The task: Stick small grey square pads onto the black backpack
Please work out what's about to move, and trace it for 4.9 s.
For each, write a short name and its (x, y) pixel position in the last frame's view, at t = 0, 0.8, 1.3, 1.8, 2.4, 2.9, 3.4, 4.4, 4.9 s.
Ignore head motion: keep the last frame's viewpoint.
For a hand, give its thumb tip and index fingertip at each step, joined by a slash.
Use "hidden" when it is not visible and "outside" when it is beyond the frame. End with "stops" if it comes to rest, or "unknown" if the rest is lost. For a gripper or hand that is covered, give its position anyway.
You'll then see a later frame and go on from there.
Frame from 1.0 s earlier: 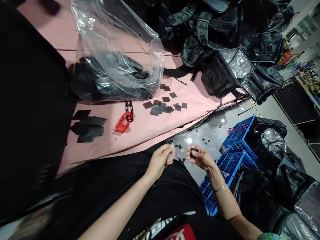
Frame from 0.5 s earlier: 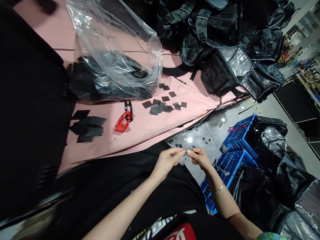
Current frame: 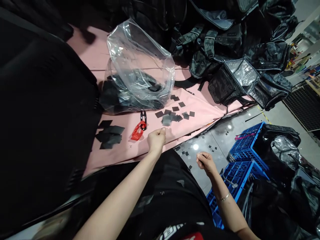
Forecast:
stack of small dark grey square pads: (201, 161) (200, 154) (197, 164) (194, 156) (203, 154) (198, 161) (197, 159) (196, 155) (193, 152)
left hand: (168, 125)/(166, 134) (184, 155)/(186, 153) (188, 145)/(185, 149) (189, 150)/(188, 151) (192, 157)/(191, 161) (194, 156)/(189, 162) (175, 145)/(172, 155) (180, 150)/(179, 155) (189, 153)/(186, 154)
right hand: (198, 153)/(198, 161) (199, 153)/(198, 161) (196, 159)/(194, 167) (192, 151)/(196, 162) (202, 153)/(199, 159) (195, 158)/(198, 167) (177, 122)/(178, 129) (197, 151)/(191, 155) (191, 150)/(192, 157)

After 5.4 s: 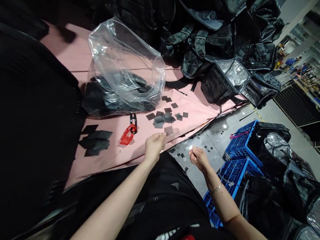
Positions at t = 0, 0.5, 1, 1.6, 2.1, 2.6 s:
stack of small dark grey square pads: (193, 155) (186, 160) (191, 160) (194, 160) hidden hidden
left hand: (167, 133)/(165, 140) (186, 157)/(186, 151) (185, 158)/(182, 160) (152, 133)/(152, 133) (151, 140)/(152, 147) (157, 155)/(156, 162)
right hand: (193, 144)/(190, 154) (191, 143)/(177, 156) unknown

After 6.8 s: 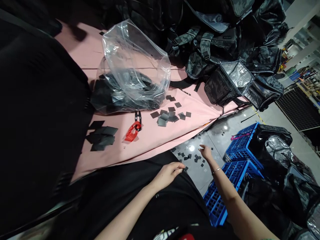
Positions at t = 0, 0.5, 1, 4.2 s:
left hand: (182, 170)/(185, 169) (182, 170)/(184, 170) (181, 169)/(184, 169) (122, 166)/(124, 163)
right hand: (199, 149)/(199, 146) (183, 137)/(182, 138) (177, 145)/(177, 144) (158, 114)/(155, 115)

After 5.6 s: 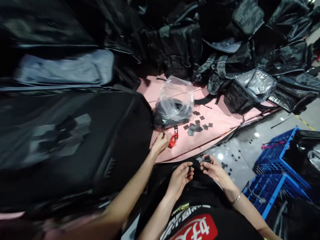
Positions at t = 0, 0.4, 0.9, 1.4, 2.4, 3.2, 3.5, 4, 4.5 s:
stack of small dark grey square pads: (206, 160) (209, 159) (213, 157) (212, 159) (204, 162) (194, 166) (197, 168) (196, 162) (202, 163)
larger dark grey square pad: hidden hidden hidden hidden (186, 165) (65, 173) outside hidden hidden
left hand: (192, 168)/(191, 165) (197, 159)/(197, 163) (200, 160)/(196, 161) (204, 165)/(205, 166) (190, 165)/(187, 166) (46, 180)/(43, 176) outside (170, 169)/(171, 159) (192, 164)/(188, 172)
right hand: (204, 165)/(204, 160) (203, 162)/(203, 159) (208, 159)/(208, 157) (204, 162)/(209, 161) (199, 162)/(199, 161) (191, 169)/(190, 164) (191, 171)/(193, 170) (188, 164)/(194, 165) (195, 165)/(196, 163)

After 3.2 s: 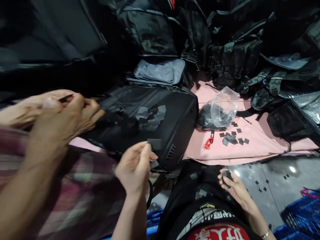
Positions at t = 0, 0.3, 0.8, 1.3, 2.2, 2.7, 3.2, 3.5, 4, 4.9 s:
stack of small dark grey square pads: (227, 176) (230, 180) (230, 174) (237, 177) (250, 174) (245, 176) (251, 178) (246, 176) (253, 175) (246, 165)
larger dark grey square pad: (154, 145) (118, 126) hidden hidden hidden hidden hidden hidden hidden hidden
left hand: (147, 145)/(145, 142) (111, 121)/(112, 125) (212, 172)/(212, 162) (227, 174)/(221, 180) (233, 140)/(228, 143) (242, 175)/(237, 174) (234, 152)/(232, 154) (245, 176)/(242, 174) (240, 156)/(231, 159) (237, 156)/(230, 160)
right hand: (224, 178)/(223, 173) (224, 180)/(224, 179) (224, 173)/(226, 175) (231, 176)/(230, 175) (247, 170)/(244, 172) (238, 174)/(238, 178) (252, 168)/(245, 172) (246, 166)/(240, 173) (251, 169)/(246, 172) (240, 162)/(239, 162)

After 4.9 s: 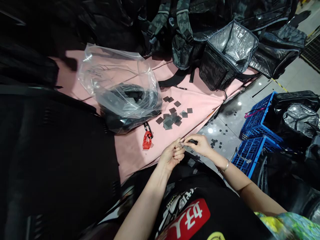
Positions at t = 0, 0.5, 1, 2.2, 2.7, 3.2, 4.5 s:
stack of small dark grey square pads: (192, 142) (182, 120) (204, 150) (199, 148) (199, 151) (202, 145) (203, 146)
left hand: (181, 139)/(175, 148) (171, 152)/(165, 155) (183, 147)/(182, 152) (168, 126)/(168, 131) (185, 142)/(183, 147) unknown
right hand: (185, 144)/(185, 144) (176, 121)/(178, 123) (201, 144)/(196, 146) (196, 142)/(197, 151) (196, 148)/(192, 149) (196, 144)/(199, 146) (198, 144)/(200, 148)

